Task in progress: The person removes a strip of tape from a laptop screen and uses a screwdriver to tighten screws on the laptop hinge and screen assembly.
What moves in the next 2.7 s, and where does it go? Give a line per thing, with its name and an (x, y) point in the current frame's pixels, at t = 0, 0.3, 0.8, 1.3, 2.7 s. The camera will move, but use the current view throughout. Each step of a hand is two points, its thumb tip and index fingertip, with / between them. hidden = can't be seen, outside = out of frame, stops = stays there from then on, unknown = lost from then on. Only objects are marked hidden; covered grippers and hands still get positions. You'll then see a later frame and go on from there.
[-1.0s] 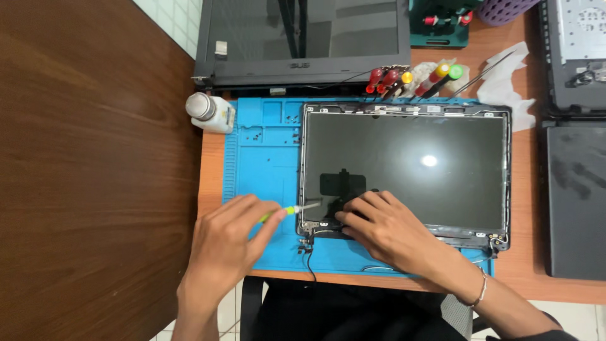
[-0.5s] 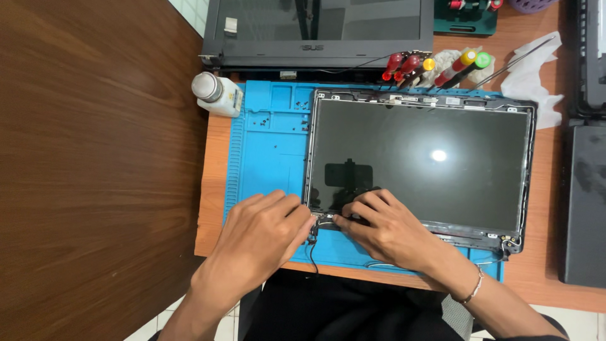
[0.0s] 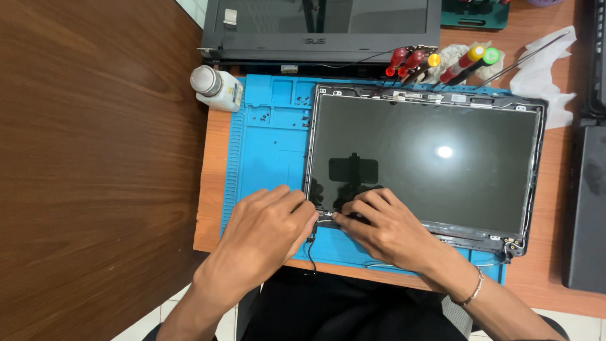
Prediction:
left hand: (314, 220)/(299, 222) (312, 222)/(299, 225) (299, 231)/(317, 220) (296, 235)/(307, 225) (300, 231)/(307, 225)

